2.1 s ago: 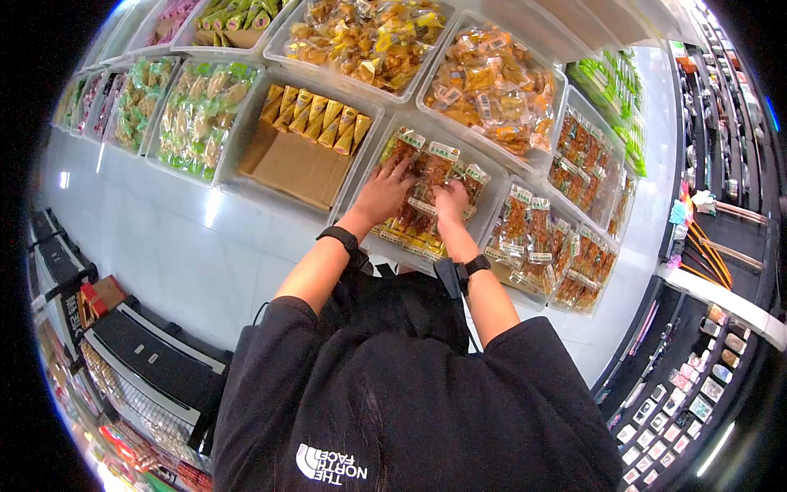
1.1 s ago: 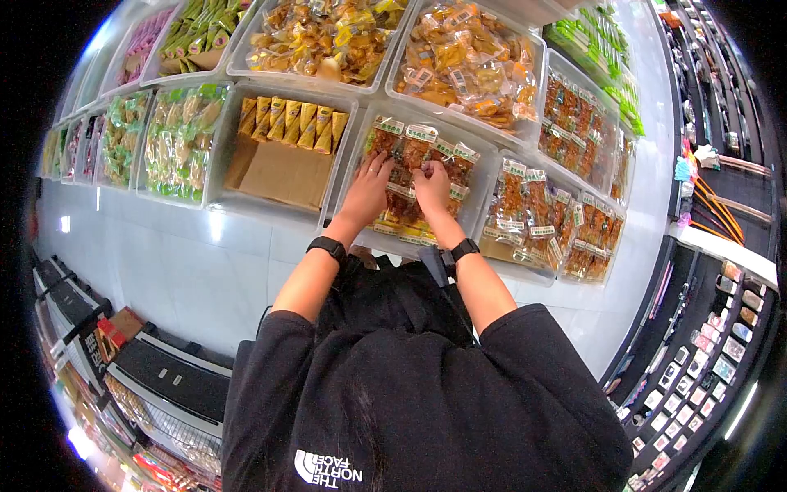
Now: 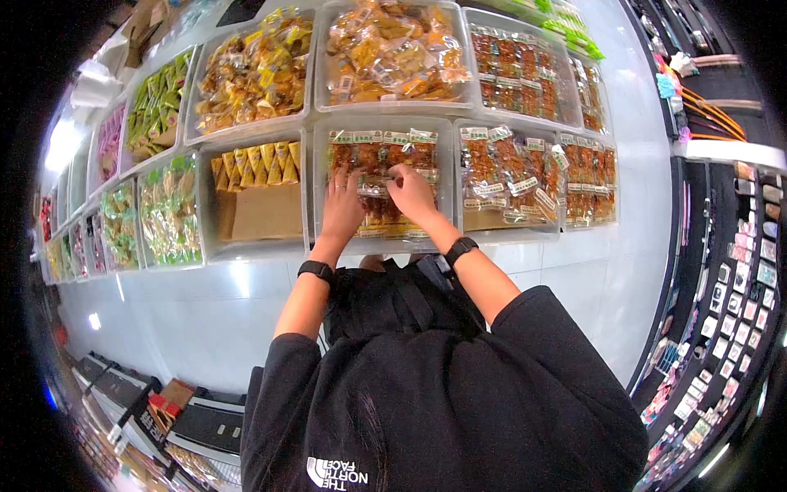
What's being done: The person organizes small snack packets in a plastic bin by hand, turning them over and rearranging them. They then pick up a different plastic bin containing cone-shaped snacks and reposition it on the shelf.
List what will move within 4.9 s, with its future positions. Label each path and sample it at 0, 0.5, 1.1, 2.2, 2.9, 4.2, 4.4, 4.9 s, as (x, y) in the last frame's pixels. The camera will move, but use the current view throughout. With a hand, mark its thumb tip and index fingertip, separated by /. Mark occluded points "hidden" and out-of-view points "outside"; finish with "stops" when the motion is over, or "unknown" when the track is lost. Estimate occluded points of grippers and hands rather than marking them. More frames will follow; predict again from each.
clear packet of red-brown snack: hidden (500, 157) (479, 156) (400, 161) (406, 163) (372, 164) stops
left hand: (353, 197)/(355, 169) (459, 178)/(460, 169) (463, 169)/(459, 161) (376, 192)/(381, 176) (373, 198)/(377, 179) (358, 200)/(347, 193) (360, 205)/(348, 194) (348, 208)/(342, 191)
right hand: (390, 180)/(392, 173) (512, 148)/(521, 141) (483, 159)/(499, 144) (406, 169)/(413, 153) (417, 174)/(423, 158) (374, 166)/(380, 151) stops

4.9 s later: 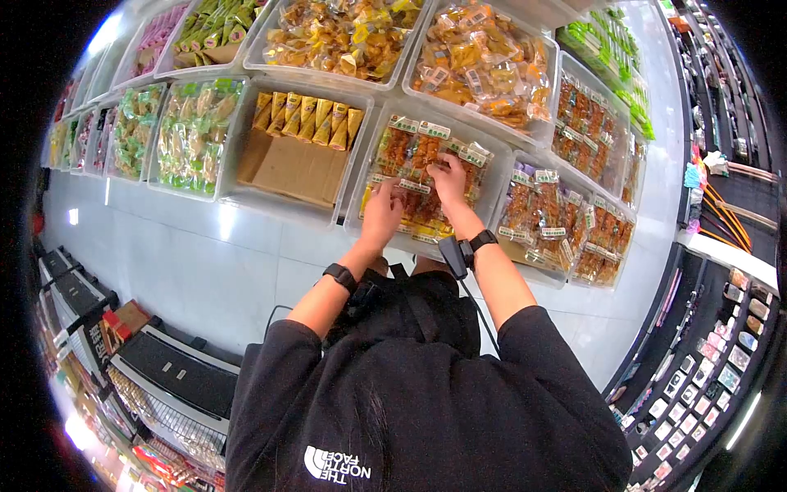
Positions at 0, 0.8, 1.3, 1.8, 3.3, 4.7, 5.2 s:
clear packet of red-brown snack: (424, 155) (448, 163) stops
clear packet of red-brown snack: hidden hidden (550, 205) (550, 205) (550, 205) (471, 173) (477, 178)
left hand: (396, 196)/(396, 177) (400, 192)/(396, 166) (430, 199)/(430, 164) (431, 195)/(422, 163) (510, 219)/(512, 213) (463, 184)/(466, 169) (469, 193)/(472, 175)
right hand: (428, 162)/(435, 153) (440, 173)/(457, 166) (456, 179)/(487, 176) (471, 176)/(476, 179) (566, 238)/(568, 237) (475, 214)/(480, 202) (486, 219)/(488, 210)

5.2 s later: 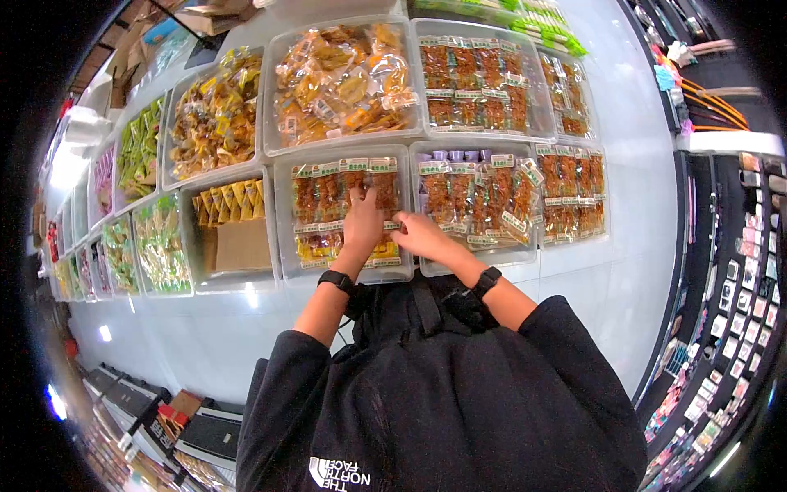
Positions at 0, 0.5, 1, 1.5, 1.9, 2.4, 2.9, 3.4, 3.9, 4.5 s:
clear packet of red-brown snack: (524, 197) (524, 197) (521, 194) (519, 195) (523, 193) (505, 193) (335, 245) (304, 248) (298, 242) (303, 240)
left hand: (376, 209)/(372, 191) (388, 215)/(385, 187) (388, 230)/(395, 202) (403, 220)/(404, 195) (496, 217)/(501, 200) (482, 212)/(479, 193) (337, 276)/(335, 265) (319, 280)/(318, 275) (317, 271)/(317, 267) (319, 265)/(320, 264)
right hand: (395, 229)/(400, 217) (539, 208)/(542, 205) (524, 207)/(537, 209) (523, 204)/(532, 203) (517, 196)/(531, 202) (508, 206)/(515, 205) (345, 214)/(340, 221) (316, 212)/(319, 207) (305, 216)/(305, 206) (314, 216)/(312, 204)

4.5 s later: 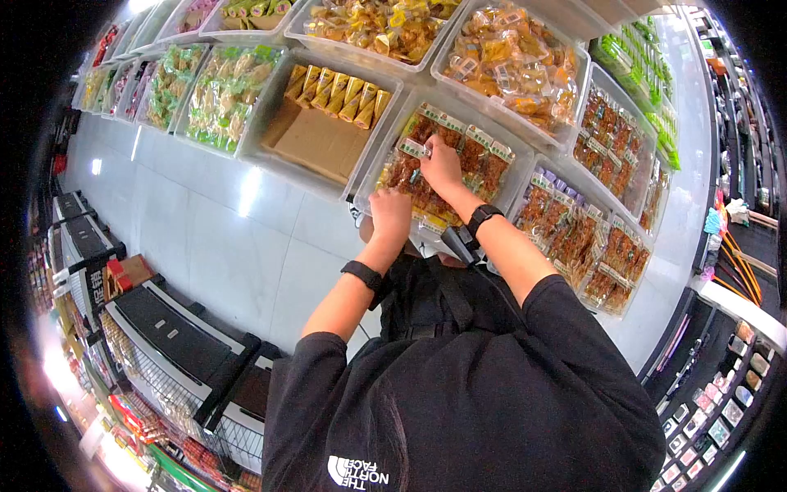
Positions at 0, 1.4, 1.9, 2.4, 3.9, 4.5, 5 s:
clear packet of red-brown snack: (532, 207) (532, 207) (543, 224) (474, 215) (433, 187) stops
left hand: (397, 203)/(397, 203) (482, 211)/(473, 203) (511, 222)/(505, 213) (457, 226)/(464, 208) (427, 155)/(442, 140) (424, 157)/(429, 146) (413, 202)/(428, 174)
right hand: (423, 156)/(428, 144) (552, 228)/(556, 228) (539, 237)/(551, 223) (484, 198)/(482, 193) (450, 181)/(465, 158) (445, 179)/(457, 159) (449, 176)/(458, 155)

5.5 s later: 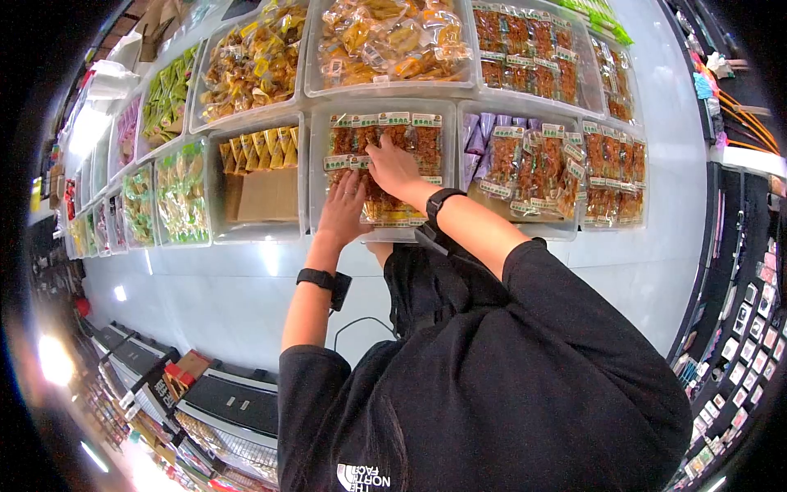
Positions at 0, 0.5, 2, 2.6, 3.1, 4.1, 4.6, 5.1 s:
clear packet of red-brown snack: (503, 161) (503, 161) (503, 161) (479, 159) (394, 181) (394, 191) stops
left hand: (370, 225)/(363, 177) (365, 217)/(361, 175) (452, 188)/(460, 170) (442, 185)/(433, 171) (387, 209)/(379, 195) (379, 216)/(376, 193) (379, 212)/(378, 191) (464, 191)/(462, 184)
right hand: (374, 159)/(371, 146) (370, 152)/(368, 140) (528, 157)/(535, 153) (482, 169)/(481, 152) (405, 165)/(413, 149) (410, 171)/(413, 156) (408, 170)/(418, 148) (552, 167)/(556, 161)

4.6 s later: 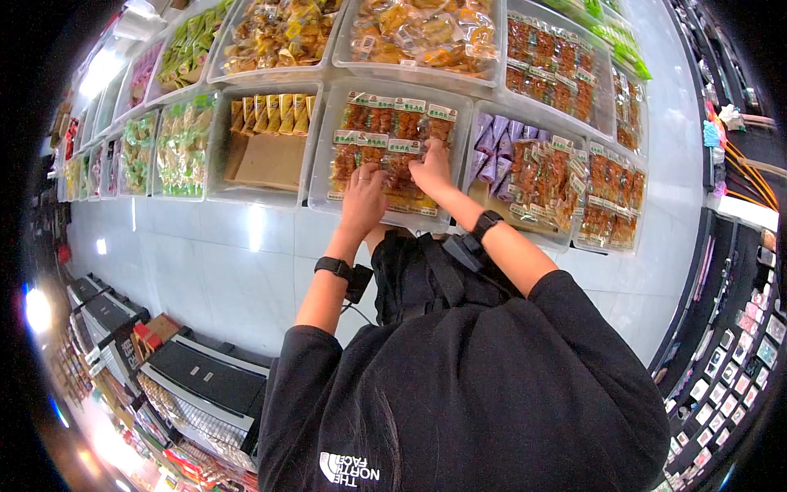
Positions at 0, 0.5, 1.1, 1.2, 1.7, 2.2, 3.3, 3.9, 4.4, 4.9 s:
clear packet of red-brown snack: (525, 172) (525, 172) (526, 175) (522, 172) (444, 169) (425, 175) (443, 178) stops
clear packet of red-brown snack: hidden hidden (569, 202) (569, 202) (569, 202) (569, 202) (574, 207) (568, 208) (574, 201) (495, 158)
left hand: (379, 192)/(382, 170) (469, 183)/(467, 177) (518, 188)/(511, 187) (513, 184)/(506, 181) (429, 188)/(425, 185) (409, 184)/(407, 182) (526, 188)/(522, 183) (526, 202)/(522, 195) (541, 212)/(541, 188) (466, 174)/(454, 173)
right hand: (415, 156)/(428, 138) (555, 177)/(559, 172) (538, 193)/(538, 189) (533, 189)/(534, 187) (452, 168)/(472, 143) (439, 140)/(430, 133) (583, 195)/(591, 194) (568, 203)/(576, 205) (588, 196)/(583, 189) (513, 151)/(508, 134)

